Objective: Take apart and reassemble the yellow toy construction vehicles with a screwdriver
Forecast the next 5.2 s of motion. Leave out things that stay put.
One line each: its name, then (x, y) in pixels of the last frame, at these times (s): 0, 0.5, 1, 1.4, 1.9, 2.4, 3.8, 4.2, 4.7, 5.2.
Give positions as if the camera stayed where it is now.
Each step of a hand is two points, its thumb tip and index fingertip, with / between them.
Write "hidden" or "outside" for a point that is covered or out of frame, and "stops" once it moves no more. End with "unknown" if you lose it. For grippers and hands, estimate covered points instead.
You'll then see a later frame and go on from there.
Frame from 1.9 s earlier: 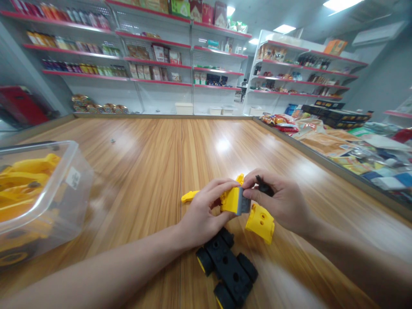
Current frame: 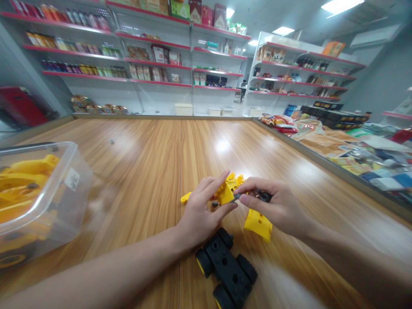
yellow toy truck cab with gray roof: (225, 192) (225, 191) (225, 201) (225, 203) (224, 203) (225, 203) (224, 200) (224, 199) (225, 199) (223, 188)
black toy screwdriver: (259, 196) (266, 196) (259, 200) (252, 205) (247, 207) (247, 207) hidden hidden (255, 207) (252, 198)
left hand: (236, 206)/(230, 171) (231, 201)/(237, 187) (233, 209)/(240, 200) (234, 212)/(240, 203) (235, 213)/(240, 205) (234, 214)/(239, 205) (235, 209)/(230, 185) (234, 207)/(236, 188) (234, 208)/(237, 188) (223, 189)/(220, 172)
right hand: (242, 198)/(237, 198) (248, 196)/(247, 193) (246, 202)/(244, 201) (250, 208)/(243, 206) (247, 210)/(241, 206) (247, 210)/(241, 206) (246, 208)/(245, 208) (242, 207)/(245, 213) (241, 206)/(251, 219) (241, 200)/(235, 182)

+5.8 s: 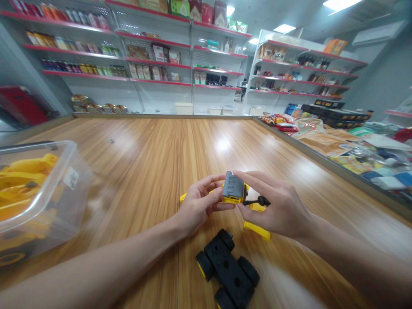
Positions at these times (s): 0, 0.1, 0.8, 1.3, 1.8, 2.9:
yellow toy truck cab with gray roof: (233, 189) (235, 190) (240, 190) (237, 212) (236, 216) (227, 227)
black wheeled toy chassis: (227, 269) (227, 269) (225, 285) (213, 269) (212, 249) (211, 250)
black toy screwdriver: (257, 202) (258, 201) (267, 203) (266, 218) (264, 220) (256, 232)
left hand: (224, 189)/(229, 178) (225, 189)/(229, 178) (212, 304)/(241, 257) (196, 251)/(219, 265) (204, 296)/(228, 274) (214, 267)/(220, 233)
right hand: (243, 202)/(235, 173) (242, 202)/(235, 174) (248, 205)/(246, 180) (246, 228)/(237, 198) (249, 229)/(235, 202) (238, 243)/(227, 212)

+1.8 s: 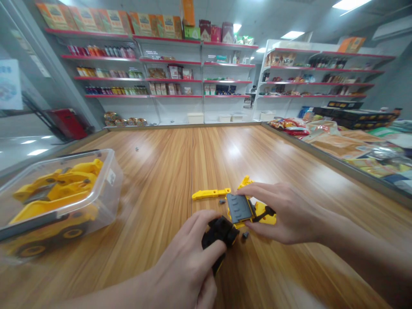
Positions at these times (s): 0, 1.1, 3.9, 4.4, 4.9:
yellow toy truck cab with gray roof: (239, 209) (232, 219) hidden (233, 224) (214, 195)
black wheeled toy chassis: (220, 238) (219, 240) hidden (220, 242) (216, 220)
black toy screwdriver: (265, 213) (258, 223) (262, 229) (254, 229) (254, 229)
small gray toy screw: (245, 236) hidden hidden hidden (233, 228)
left hand: (212, 273)/(232, 256) (222, 253)/(226, 224) unknown
right hand: (252, 221)/(239, 197) (242, 233)/(232, 206) (266, 240)/(262, 228) (254, 238)/(253, 235) (235, 238)/(236, 232)

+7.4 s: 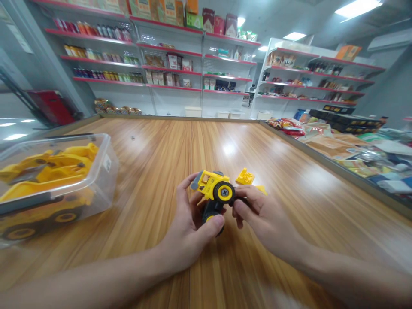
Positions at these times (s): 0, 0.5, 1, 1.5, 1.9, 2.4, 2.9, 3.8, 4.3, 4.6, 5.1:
yellow toy truck cab with gray roof: (208, 183) (206, 182) (210, 185) (208, 184) (211, 187) (219, 185) (209, 180) (214, 183) (211, 189) (208, 189) (213, 191)
black wheeled toy chassis: (217, 206) (214, 207) (216, 209) (215, 209) (216, 211) (224, 211) (218, 204) (222, 208) (219, 211) (216, 211) (201, 204)
black toy screwdriver: (239, 199) (234, 204) (236, 211) (236, 209) (235, 213) (243, 218) (273, 188) (273, 209) (249, 212) (247, 210) (241, 215)
yellow toy truck bed plate: (261, 190) (261, 190) (261, 190) (261, 190) (261, 190) (261, 190) (261, 190) (258, 216) (236, 203) (234, 202) (234, 206)
left hand: (221, 216)/(201, 179) (221, 218)/(196, 176) (222, 221)/(198, 177) (222, 222)/(198, 176) (222, 224)/(200, 177) (217, 223)/(216, 181) (201, 195)/(221, 191) (216, 207)/(215, 182) (223, 214)/(223, 188) (220, 204)/(215, 186) (222, 212)/(217, 187)
right hand: (234, 201)/(229, 198) (235, 199)/(230, 207) (236, 198)/(232, 209) (235, 203)/(232, 212) (235, 206)/(235, 218) (234, 220)/(229, 225) (272, 190)/(253, 185) (265, 232)/(260, 210) (229, 218)/(243, 201) (227, 214)/(241, 200) (220, 220)/(233, 203)

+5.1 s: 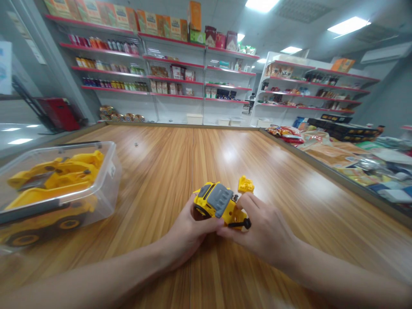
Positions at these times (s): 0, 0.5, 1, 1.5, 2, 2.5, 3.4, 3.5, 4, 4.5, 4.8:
yellow toy truck cab with gray roof: (214, 199) (209, 198) (203, 194) (205, 186) (220, 194) (220, 196) (216, 191) (216, 191) (216, 189) (203, 182) (204, 179)
black wheeled toy chassis: (203, 212) (198, 210) (215, 225) (224, 206) (226, 222) (226, 218) (222, 210) (223, 210) (223, 208) (215, 198) (217, 200)
black toy screwdriver: (242, 224) (241, 223) (257, 202) (259, 216) (254, 224) (246, 222) (249, 218) (247, 220) (250, 224) (237, 210) (228, 210)
yellow toy truck bed plate: (235, 215) (230, 213) (225, 213) (205, 219) (207, 232) (210, 236) (207, 228) (207, 228) (209, 228) (203, 218) (203, 204)
left hand: (223, 221)/(218, 196) (221, 214)/(219, 195) (217, 209)/(217, 190) (204, 205)/(217, 200) (218, 211)/(228, 207) (217, 206)/(232, 211) (211, 198)/(228, 203) (211, 199)/(227, 204) (213, 198)/(227, 204) (210, 199)/(208, 202) (213, 204)/(203, 199)
right hand: (221, 229)/(234, 211) (225, 227)/(233, 212) (242, 204)/(244, 204) (255, 223)/(251, 225) (233, 229)/(240, 229) (230, 223)/(237, 226) (245, 221)/(235, 206) (240, 224)/(236, 216) (236, 220)/(233, 222) (232, 217)/(230, 206) (230, 212)/(225, 208)

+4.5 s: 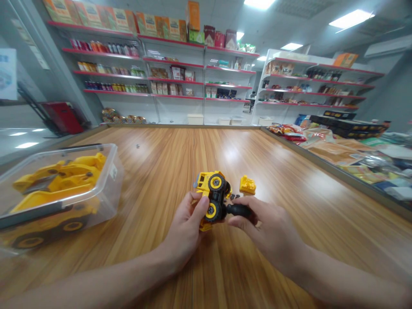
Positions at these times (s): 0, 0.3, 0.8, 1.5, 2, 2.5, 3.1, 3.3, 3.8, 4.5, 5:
yellow toy truck cab with gray roof: (203, 182) (204, 179) (205, 181) (208, 182) (206, 187) (204, 186) (202, 187) (209, 185) (209, 186) (208, 189) (214, 189)
black wheeled toy chassis: (216, 198) (218, 200) (218, 202) (221, 204) (221, 213) (219, 203) (228, 203) (216, 219) (213, 217) (211, 215) (212, 218)
black toy screwdriver: (239, 210) (229, 210) (230, 210) (231, 216) (231, 221) (263, 179) (271, 190) (270, 190) (269, 197) (274, 196) (267, 235)
yellow toy truck bed plate: (204, 219) (204, 204) (205, 205) (207, 206) (207, 216) (205, 219) (218, 213) (223, 209) (225, 208) (226, 208) (226, 218)
small yellow crane mount block: (247, 185) (247, 185) (247, 185) (247, 185) (247, 185) (247, 185) (249, 190) (249, 190) (248, 194) (249, 186) (233, 210)
left hand: (211, 199)/(209, 203) (214, 205)/(204, 199) (214, 204)/(204, 200) (214, 203)/(205, 201) (216, 214)/(215, 198) (211, 204)/(219, 201) (212, 205)/(214, 187) (214, 207)/(218, 188) (218, 208)/(218, 189) (220, 211)/(216, 187) (220, 211)/(219, 190)
right hand: (233, 217)/(232, 206) (232, 212)/(227, 208) (233, 209)/(230, 206) (231, 212)/(228, 220) (231, 220)/(229, 227) (263, 184)/(257, 181) (264, 189)/(254, 188) (259, 189)/(254, 187) (261, 197)/(255, 197) (257, 194)/(253, 192) (248, 224)/(238, 220)

